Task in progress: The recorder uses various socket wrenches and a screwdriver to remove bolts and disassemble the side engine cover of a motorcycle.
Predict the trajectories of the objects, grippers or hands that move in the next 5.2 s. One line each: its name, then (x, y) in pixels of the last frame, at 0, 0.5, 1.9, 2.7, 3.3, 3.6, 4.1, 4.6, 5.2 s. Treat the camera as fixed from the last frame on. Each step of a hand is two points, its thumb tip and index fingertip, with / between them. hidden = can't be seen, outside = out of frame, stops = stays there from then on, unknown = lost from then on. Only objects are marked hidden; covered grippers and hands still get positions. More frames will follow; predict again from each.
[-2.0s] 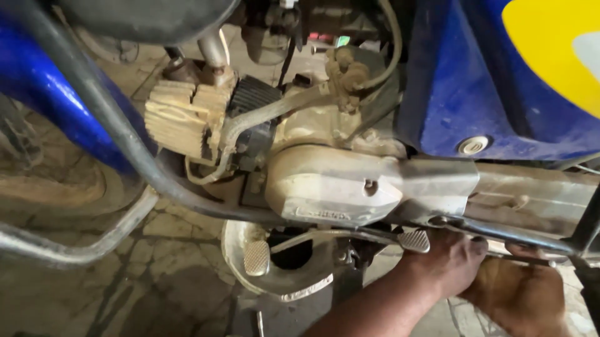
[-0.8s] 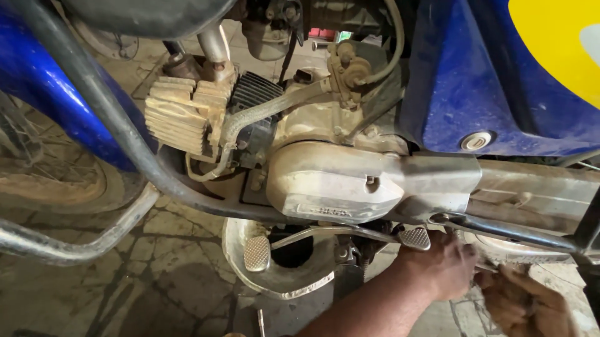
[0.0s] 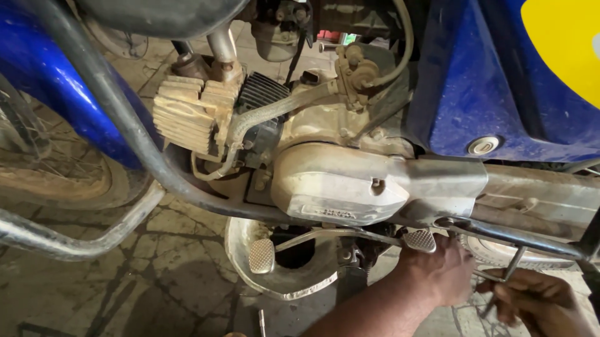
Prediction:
T-handle socket wrench: (492, 276) (502, 281) (488, 287) (502, 289) (499, 287) (496, 283) (508, 287) (493, 290) (499, 284)
left hand: (462, 274)/(458, 259) (467, 268)/(454, 249) (456, 275)/(443, 263) (484, 282)/(447, 241) (473, 297)/(450, 267) (460, 260)/(446, 243) (487, 270)/(462, 267) (470, 262)/(456, 257) (472, 270)/(454, 267)
right hand: (503, 293)/(498, 284) (520, 286)/(505, 267) (505, 297)/(492, 280) (534, 288)/(518, 285) (545, 294)/(511, 291) (521, 294)/(498, 280) (537, 303)/(517, 284) (498, 296)/(496, 285) (521, 284)/(495, 278)

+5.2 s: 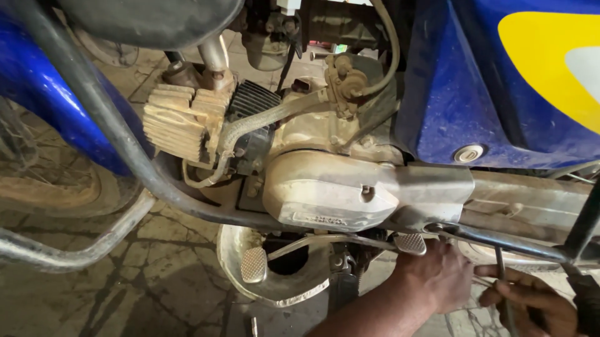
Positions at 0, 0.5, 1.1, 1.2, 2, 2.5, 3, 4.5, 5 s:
T-handle socket wrench: (492, 284) (495, 280) (489, 290) (491, 288) (490, 297) (493, 284) (482, 294) (485, 295) (488, 294)
left hand: (466, 270)/(448, 267) (462, 257)/(442, 246) (454, 271)/(437, 256) (458, 266)/(437, 250) (454, 267)/(441, 275) (458, 266)/(439, 257) (440, 283)/(433, 279) (449, 272)/(429, 263) (446, 270)/(424, 264)
right hand: (513, 283)/(489, 278) (519, 297)/(501, 275) (483, 293)/(474, 283) (485, 289)/(472, 261) (502, 304)/(484, 279) (506, 300)/(489, 301) (502, 308)/(482, 277) (490, 303)/(472, 288) (522, 303)/(500, 291)

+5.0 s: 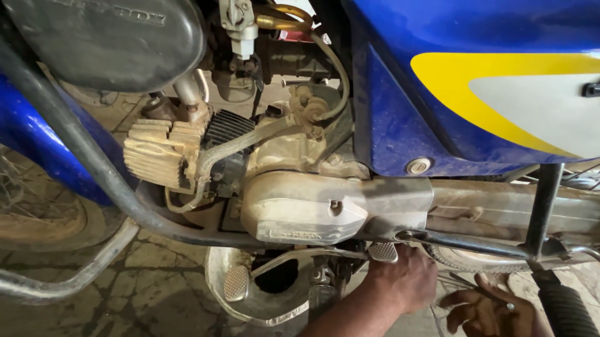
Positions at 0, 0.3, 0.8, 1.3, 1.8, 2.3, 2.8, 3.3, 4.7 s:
T-handle socket wrench: (467, 288) (462, 288) (464, 282) (462, 292) (460, 287) (450, 293) (465, 294) (470, 288) (459, 283)
left hand: (427, 269)/(408, 265) (426, 269)/(413, 270) (429, 274)/(410, 263) (419, 270)/(403, 271) (429, 272)/(409, 279) (423, 293)/(417, 291) (430, 290)/(421, 282) (434, 281)/(419, 283) (426, 262)/(416, 264)
right hand: (498, 294)/(478, 285) (475, 292)/(459, 289) (491, 287)/(472, 293) (469, 296)/(462, 279) (485, 292)/(468, 283) (465, 302)/(449, 285) (477, 298)/(463, 289) (512, 293)/(505, 279) (478, 296)/(476, 269)

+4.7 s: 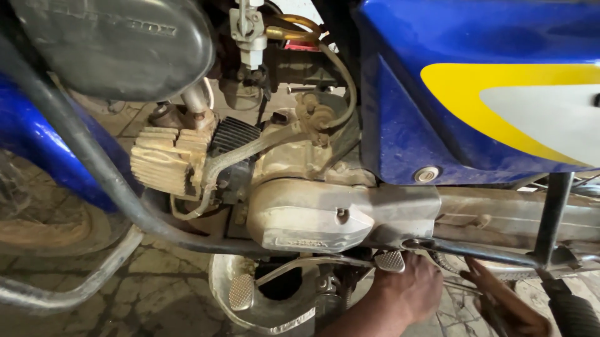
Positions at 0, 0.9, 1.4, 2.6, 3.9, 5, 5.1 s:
T-handle socket wrench: (467, 289) (470, 288) (463, 289) (406, 291) (394, 336) stops
left hand: (433, 268)/(423, 269) (431, 268)/(418, 276) (429, 290)/(425, 279) (302, 270)/(307, 277) (316, 268)/(306, 243) (319, 261)/(310, 240) (318, 262)/(311, 241)
right hand: (487, 302)/(484, 275) (505, 285)/(488, 283) (497, 309)/(481, 301) (444, 334)/(451, 313) (423, 293)/(424, 286) (395, 278)/(397, 253) (393, 278)/(396, 255)

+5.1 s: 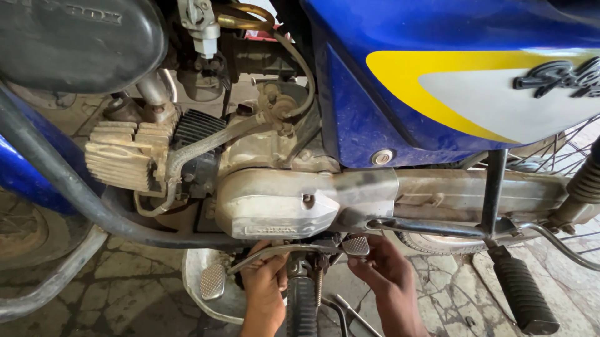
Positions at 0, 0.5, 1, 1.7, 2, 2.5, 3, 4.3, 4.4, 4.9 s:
metal heel-toe gear shift lever: (289, 248) (288, 248) (286, 247) (286, 248) (287, 249) (285, 248) (287, 248) (290, 246) (292, 246) (284, 276)
left hand: (285, 253)/(278, 234) (285, 253)/(279, 235) (283, 253)/(275, 232) (284, 257)/(280, 238) (282, 257)/(272, 238) (283, 257)/(279, 244) (285, 263)/(286, 254) (248, 280)/(251, 273) (240, 268)/(244, 258) (209, 277)/(231, 285)
right hand: (354, 262)/(357, 241) (354, 260)/(358, 238) (357, 260)/(359, 242) (354, 258)/(358, 234) (352, 258)/(358, 233) (353, 256)/(357, 232) (354, 256)/(357, 233) (347, 252)/(355, 234) (351, 251)/(355, 232) (357, 278)/(360, 256)

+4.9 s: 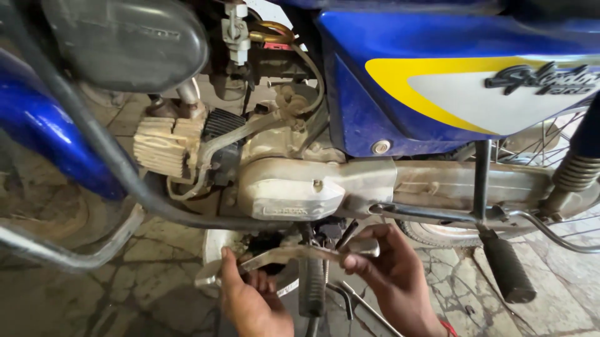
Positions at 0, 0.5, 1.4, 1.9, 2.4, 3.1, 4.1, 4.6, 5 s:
metal heel-toe gear shift lever: (291, 253) (273, 312) outside outside outside outside outside outside outside
left hand: (227, 253)/(245, 261) (211, 278)/(232, 269) (209, 320)/(270, 293) (226, 281)/(283, 273) (237, 289)/(288, 285) (226, 290)/(280, 282) (231, 296)/(281, 286) (228, 290)/(283, 281) (231, 288)/(282, 279)
right hand: (353, 254)/(356, 236) outside/(352, 324) outside outside outside outside/(297, 336) outside outside outside

